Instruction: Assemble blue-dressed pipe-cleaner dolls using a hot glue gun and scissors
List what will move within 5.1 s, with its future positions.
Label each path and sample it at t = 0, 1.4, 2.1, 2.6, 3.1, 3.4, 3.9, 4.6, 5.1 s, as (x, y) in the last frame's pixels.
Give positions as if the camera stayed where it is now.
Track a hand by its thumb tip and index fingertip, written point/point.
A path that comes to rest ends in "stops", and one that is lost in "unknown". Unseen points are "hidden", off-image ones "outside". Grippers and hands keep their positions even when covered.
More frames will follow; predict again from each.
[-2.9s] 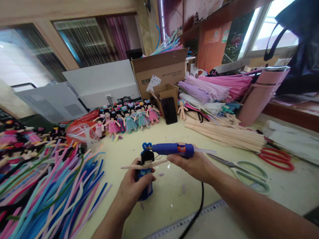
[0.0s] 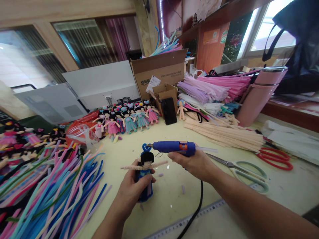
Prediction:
blue-dressed pipe-cleaner doll: (146, 174) (145, 173) (146, 174) (146, 174) (147, 173) (147, 173) (146, 173) (144, 172) (130, 167)
blue hot glue gun: (175, 148) (174, 150) (175, 148) (175, 149) (175, 148) (175, 148) (175, 148) (174, 148) (188, 147)
left hand: (153, 173)/(150, 164) (151, 172)/(150, 163) (152, 173)/(150, 163) (153, 173)/(150, 163) (153, 173)/(151, 164) (154, 174)/(151, 164) (153, 174)/(151, 164) (150, 171)/(148, 164) (136, 164)/(134, 160)
right hand: (168, 154)/(167, 159) (166, 158)/(162, 158) (167, 156)/(160, 154) (166, 157)/(161, 155) (166, 156)/(158, 151) (166, 156)/(160, 150) (166, 156)/(159, 149) (166, 157)/(158, 151) (186, 153)/(186, 152)

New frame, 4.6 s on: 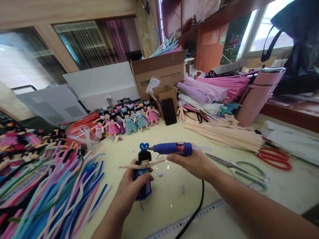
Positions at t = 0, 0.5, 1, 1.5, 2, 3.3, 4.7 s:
blue-dressed pipe-cleaner doll: (144, 172) (129, 170) (128, 171) (129, 173) (139, 176) (139, 181) (150, 186)
blue hot glue gun: (174, 149) (188, 148) (196, 154) stops
left hand: (151, 172)/(148, 164) (137, 164)/(134, 160) (136, 164)/(134, 160) (136, 165)/(136, 159) (148, 167)/(147, 162) (151, 170)/(150, 165) (160, 179)/(159, 175)
right hand: (166, 157)/(158, 152) (186, 153)/(186, 153) (209, 161)/(208, 160) (164, 175)/(162, 176) (148, 158)/(148, 160) (143, 154)/(147, 157) (153, 159)/(150, 154)

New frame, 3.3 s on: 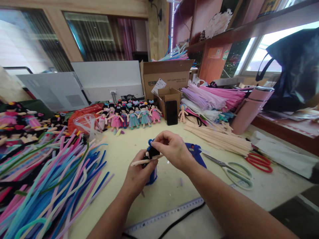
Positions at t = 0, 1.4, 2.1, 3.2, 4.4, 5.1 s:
blue-dressed pipe-cleaner doll: (151, 163) (158, 170) (158, 169) (158, 168) (148, 176) (147, 174)
left hand: (157, 159)/(156, 155) (165, 167)/(163, 165) (165, 166)/(162, 164) unknown
right hand: (152, 143)/(155, 146) (160, 149)/(157, 145) (160, 147)/(158, 143) (160, 145)/(158, 141) (186, 179)/(180, 179) (189, 194)/(186, 198)

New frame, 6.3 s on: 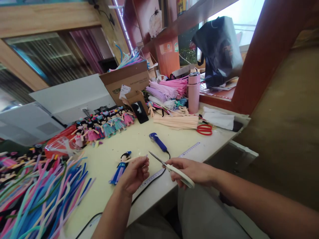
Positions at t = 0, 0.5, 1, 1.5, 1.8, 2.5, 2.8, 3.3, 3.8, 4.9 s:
pale green-handled scissors: (172, 170) (167, 173) (166, 172) (165, 169) (164, 167) (162, 168) (162, 168) (189, 138) (195, 140) (195, 140)
small lilac scrap: (148, 156) (146, 159) hidden hidden hidden hidden hidden (144, 160) (147, 161) (151, 170)
left hand: (148, 158)/(146, 161) (149, 160)/(145, 164) (150, 161)/(146, 166) (151, 161)/(147, 164) (151, 161)/(147, 164) (149, 162)/(145, 166) (148, 162)/(145, 166) (144, 160)/(142, 162) (148, 159)/(147, 166) (150, 170)/(150, 174)
right hand: (168, 177)/(164, 170) (163, 182)/(159, 175) (161, 179)/(160, 178) (159, 174)/(162, 176) (159, 171)/(163, 173) (155, 173)/(160, 174) (158, 174)/(159, 174) (192, 141)/(192, 140) (151, 161)/(147, 158) (148, 168)/(151, 167)

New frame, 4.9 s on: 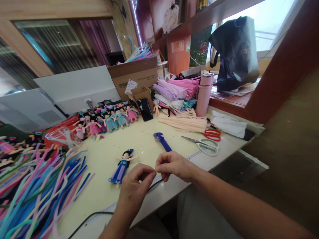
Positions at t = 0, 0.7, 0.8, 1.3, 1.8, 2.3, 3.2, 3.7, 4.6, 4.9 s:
blue-dressed pipe-cleaner doll: (121, 167) (121, 167) (121, 167) (122, 167) (121, 164) (119, 153) (125, 156) stops
blue hot glue gun: (162, 141) (162, 141) (162, 141) (162, 141) (163, 141) (152, 129) (148, 135) stops
small lilac scrap: (157, 173) (158, 174) (158, 174) (155, 167) (152, 162) stops
left hand: (156, 173)/(155, 177) (159, 176)/(159, 180) (157, 176)/(156, 178) (123, 163)/(119, 169) (126, 161)/(122, 163) (124, 148)/(122, 147) (130, 152)/(130, 149) stops
right hand: (154, 171)/(157, 169) (157, 174)/(159, 172) (156, 172)/(158, 171) (153, 160)/(151, 163) (164, 146)/(168, 146) (149, 136)/(148, 137) (139, 139)/(138, 140) stops

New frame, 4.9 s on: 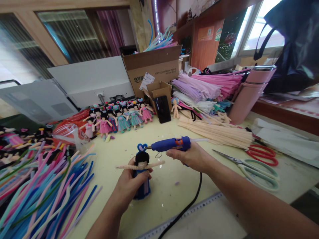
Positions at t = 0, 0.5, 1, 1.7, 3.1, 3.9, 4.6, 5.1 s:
blue hot glue gun: (172, 145) (172, 143) (173, 142) (172, 144) (172, 143) (176, 140) (181, 149) (181, 149)
right hand: (164, 153)/(163, 154) (164, 152)/(163, 152) (165, 150)/(163, 150) (164, 152)/(163, 151) (164, 151)/(163, 151) (173, 145)/(172, 144) (188, 175)/(185, 178) (171, 172)/(169, 174)

